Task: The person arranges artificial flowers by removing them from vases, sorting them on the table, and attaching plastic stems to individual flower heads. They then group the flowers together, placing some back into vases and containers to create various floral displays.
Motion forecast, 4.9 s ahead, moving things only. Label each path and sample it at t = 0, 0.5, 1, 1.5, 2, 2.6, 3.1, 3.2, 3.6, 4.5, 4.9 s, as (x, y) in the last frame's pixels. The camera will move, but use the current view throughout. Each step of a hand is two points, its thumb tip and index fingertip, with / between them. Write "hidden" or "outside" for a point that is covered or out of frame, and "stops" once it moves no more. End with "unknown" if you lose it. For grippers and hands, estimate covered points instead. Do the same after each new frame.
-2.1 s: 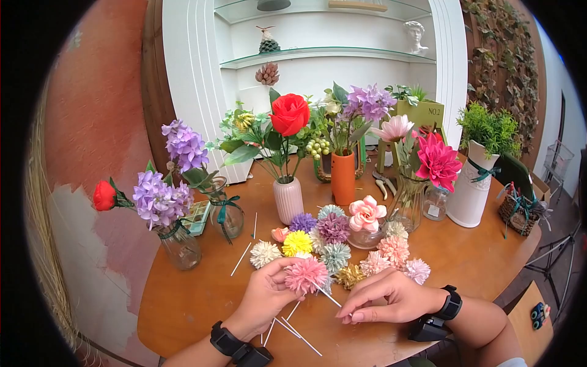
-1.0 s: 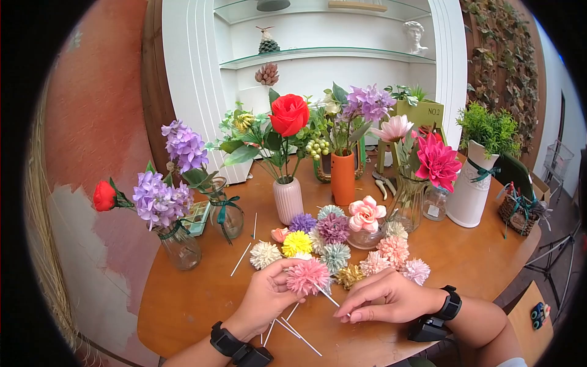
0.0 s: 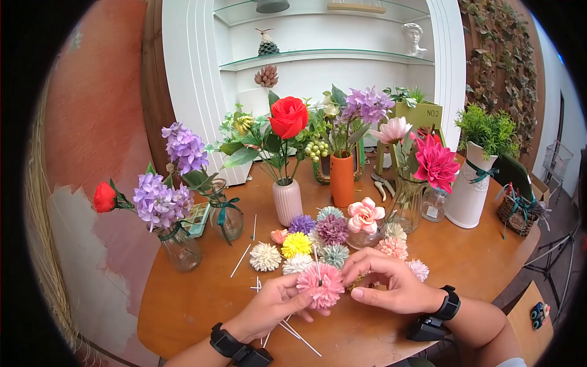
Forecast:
pink pompom flower: (320, 285) (338, 306) (404, 208) (400, 209) (395, 212) (408, 202) (399, 208) (396, 209) (406, 201) (394, 206) (380, 204)
white plastic stem: (317, 263) (318, 281) hidden hidden hidden hidden hidden hidden hidden hidden hidden
left hand: (313, 293)/(323, 280) (316, 301)/(326, 322) (317, 300)/(334, 310) stops
right hand: (354, 295)/(339, 277) (349, 322)/(328, 297) (397, 219)/(399, 199) (400, 216)/(394, 203) (401, 214)/(391, 204) (414, 205)/(406, 196) (405, 210)/(393, 202) (404, 211)/(392, 202) (414, 208)/(402, 193) (402, 210)/(403, 205) (402, 208)/(400, 204)

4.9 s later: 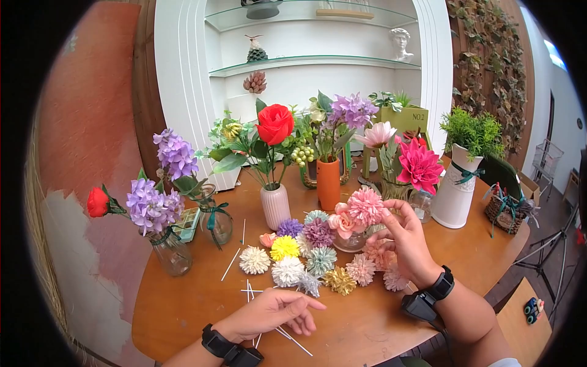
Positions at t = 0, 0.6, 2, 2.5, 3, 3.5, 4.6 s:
grey pompom flower: (309, 284) (309, 284) (312, 282) (306, 287) (303, 299) (299, 285) (289, 272)
white plastic stem: (295, 342) (295, 342) (293, 340) (316, 321) (327, 317) (318, 317) (318, 305)
left hand: (305, 300)/(321, 308) (305, 300)/(321, 308) (301, 305)/(308, 292) (296, 295)/(290, 288) (299, 305)/(298, 290) (293, 291)/(287, 285) (284, 276)/(275, 269)
right hand: (386, 210)/(384, 206) (384, 212)/(381, 206) outside/(324, 360) (338, 329)/(330, 322) (346, 315)/(348, 307) (341, 314)/(338, 313) (347, 332)/(321, 317)

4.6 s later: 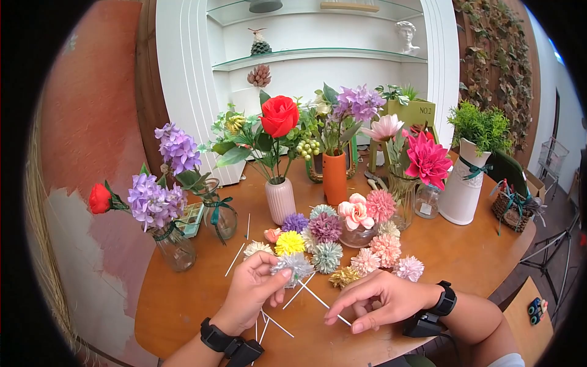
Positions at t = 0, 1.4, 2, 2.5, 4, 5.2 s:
grey pompom flower: (293, 268) (297, 269) (299, 270) (301, 271) (354, 272) (414, 215)
white plastic stem: (323, 303) (326, 300) (328, 300) (329, 300) (325, 292) (379, 254)
right hand: (352, 331)/(326, 315) (349, 326)/(326, 310) (350, 324)/(327, 309) (350, 322)/(325, 307) (359, 283)/(353, 250) (389, 218)/(414, 212)

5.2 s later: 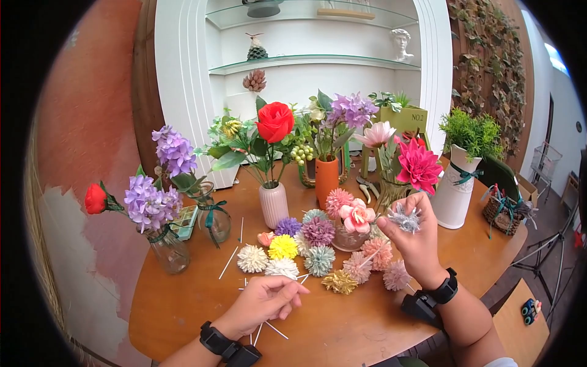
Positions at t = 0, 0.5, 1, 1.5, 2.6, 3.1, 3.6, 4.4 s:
grey pompom flower: (405, 219) (381, 214) (374, 221) (375, 219) (355, 235) (346, 249) (348, 235) (373, 207)
white plastic stem: (371, 257) (347, 209) (348, 226) (350, 226) hidden hidden hidden (350, 225)
right hand: (380, 222)/(405, 216) (385, 219)/(380, 195) (376, 225)/(372, 202) (379, 221)/(387, 211) (378, 218)/(375, 198) (352, 259)/(349, 247) (356, 256)/(354, 243) (380, 218)/(388, 209)

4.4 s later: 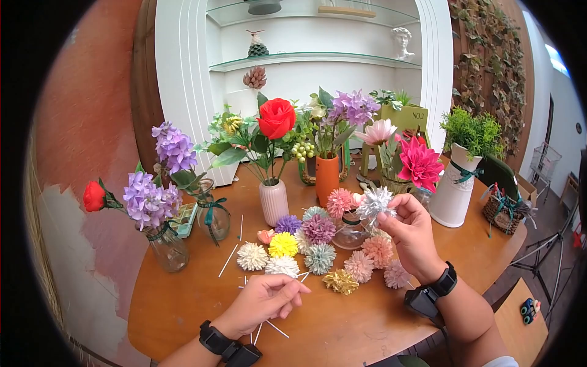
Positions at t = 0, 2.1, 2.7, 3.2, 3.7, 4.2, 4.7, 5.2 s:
white pompom flower: (282, 267) (282, 267) (282, 267) (283, 276) (295, 284) (283, 264) stops
white plastic stem: (351, 223) (344, 233) stops
white plastic stem: hidden hidden (272, 288) (293, 297) (314, 306) (324, 276) (322, 257) (322, 283)
left hand: (297, 285)/(307, 291) (297, 285)/(307, 292) (271, 269)/(272, 262) (287, 304)/(288, 291) (296, 305)/(294, 300) (292, 280)/(289, 254) (283, 274)/(279, 249) (280, 278)/(276, 250)
right hand: (381, 216)/(390, 206) (375, 223)/(369, 211) (346, 297)/(340, 291) (338, 322)/(331, 313) (338, 318)/(331, 311) (344, 285)/(343, 281) (356, 276)/(331, 265) (352, 303)/(329, 295)

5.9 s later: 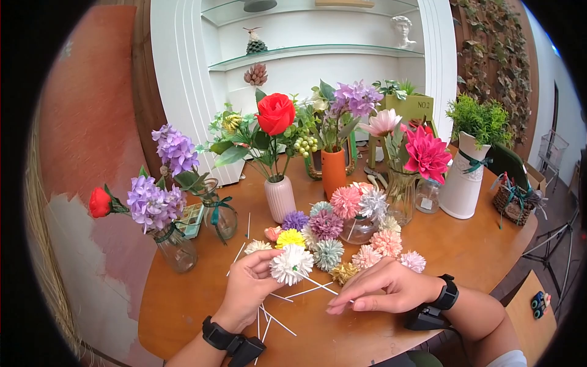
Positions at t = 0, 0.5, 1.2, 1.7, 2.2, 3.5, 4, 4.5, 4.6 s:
left hand: (287, 277)/(284, 251) (287, 277)/(285, 251) (290, 278)/(285, 252) (288, 278)/(289, 255) (290, 280)/(291, 257) (290, 283)/(293, 261) (291, 284)/(295, 261) (296, 285)/(295, 253) (296, 279)/(288, 242)

